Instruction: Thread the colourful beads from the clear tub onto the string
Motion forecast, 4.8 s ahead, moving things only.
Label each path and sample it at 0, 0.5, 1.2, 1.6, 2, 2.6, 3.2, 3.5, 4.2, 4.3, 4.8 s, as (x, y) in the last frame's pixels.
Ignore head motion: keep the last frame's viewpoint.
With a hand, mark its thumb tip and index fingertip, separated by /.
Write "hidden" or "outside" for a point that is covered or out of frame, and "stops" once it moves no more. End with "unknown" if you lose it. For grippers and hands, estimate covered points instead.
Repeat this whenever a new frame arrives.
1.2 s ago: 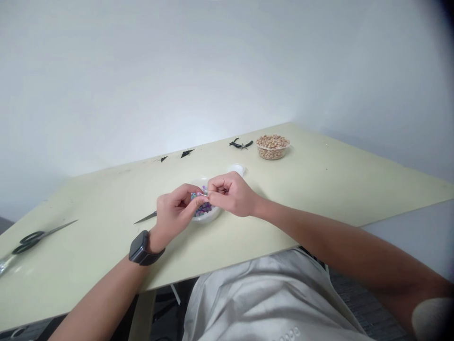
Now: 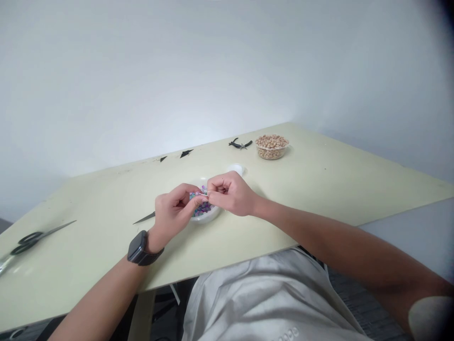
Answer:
right hand: (205, 198)/(221, 201) (206, 198)/(222, 201) (206, 199)/(221, 201) (206, 198)/(221, 201) (205, 198)/(222, 200) (207, 196)/(222, 199) (205, 198)/(222, 200) (206, 195)/(220, 200) (212, 173)/(205, 180) (209, 173)/(201, 175) (196, 191)/(200, 192)

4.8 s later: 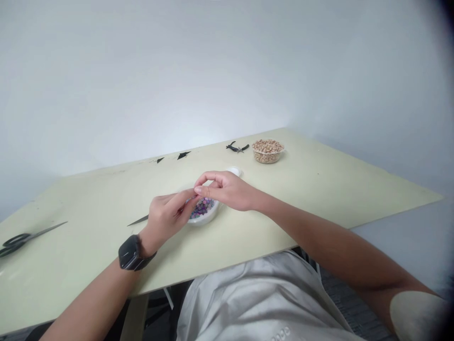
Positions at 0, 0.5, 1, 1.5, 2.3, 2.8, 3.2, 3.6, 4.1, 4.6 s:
left hand: (197, 197)/(199, 196) (198, 198)/(197, 197) (199, 200)/(195, 203) (201, 203)/(196, 206) (202, 204)/(198, 209) (202, 204)/(200, 209) stops
right hand: (194, 193)/(197, 194) (196, 197)/(206, 201) (198, 196)/(205, 203) (198, 201)/(205, 209) (198, 201)/(205, 210) (197, 203)/(206, 211) (195, 206)/(202, 212) (193, 209)/(203, 211) (193, 209)/(205, 205) (192, 207)/(209, 209)

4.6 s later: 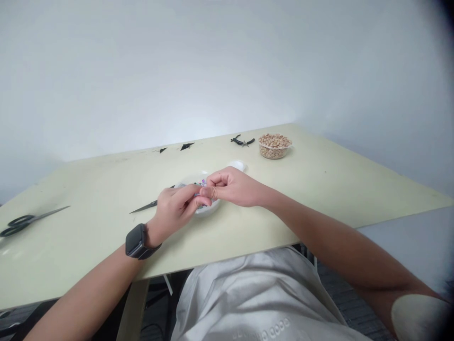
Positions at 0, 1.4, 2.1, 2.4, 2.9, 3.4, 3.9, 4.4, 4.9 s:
left hand: (210, 197)/(203, 202) (211, 196)/(203, 197) (210, 196)/(204, 196) (211, 195)/(203, 194) (209, 193)/(208, 190) (207, 193)/(210, 189) (207, 194)/(211, 192) (199, 184)/(201, 183) (195, 181)/(196, 184)
right hand: (197, 198)/(214, 201) (205, 194)/(215, 202) (207, 194)/(214, 201) (209, 179)/(214, 191) (212, 172)/(210, 182) (207, 168)/(197, 180) (204, 171)/(193, 181) (198, 180)/(207, 184) (204, 177)/(210, 183)

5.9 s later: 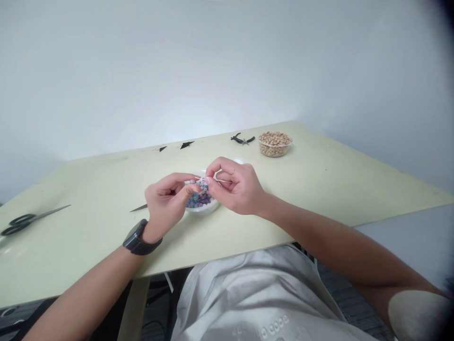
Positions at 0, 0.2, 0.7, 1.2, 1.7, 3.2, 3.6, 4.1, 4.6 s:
left hand: (200, 183)/(197, 181) (201, 184)/(199, 182) (202, 185)/(200, 184) (201, 184)/(201, 180) (195, 178)/(199, 174) (198, 186)/(199, 187) (198, 188)/(201, 188) (197, 186)/(198, 189) (198, 189)/(202, 193)
right hand: (208, 183)/(213, 185) (208, 185)/(213, 186) (207, 186)/(213, 187) (209, 188)/(214, 188) (210, 188)/(213, 187) (209, 192)/(216, 192) (210, 189)/(217, 191) (212, 192)/(221, 193) (210, 195)/(221, 195)

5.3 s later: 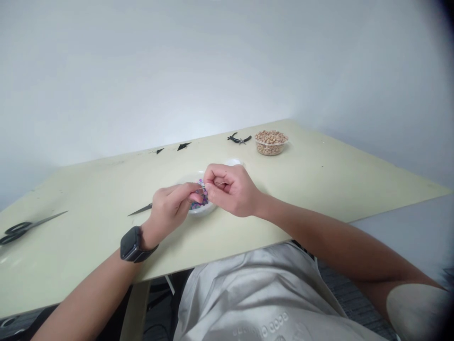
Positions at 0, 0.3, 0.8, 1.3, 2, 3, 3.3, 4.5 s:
right hand: (208, 193)/(217, 195) (207, 195)/(218, 195) (210, 196)/(219, 196) (209, 197)/(218, 197) (210, 196)/(217, 199) (209, 199)/(217, 202) (208, 198)/(217, 202) (201, 199)/(211, 201)

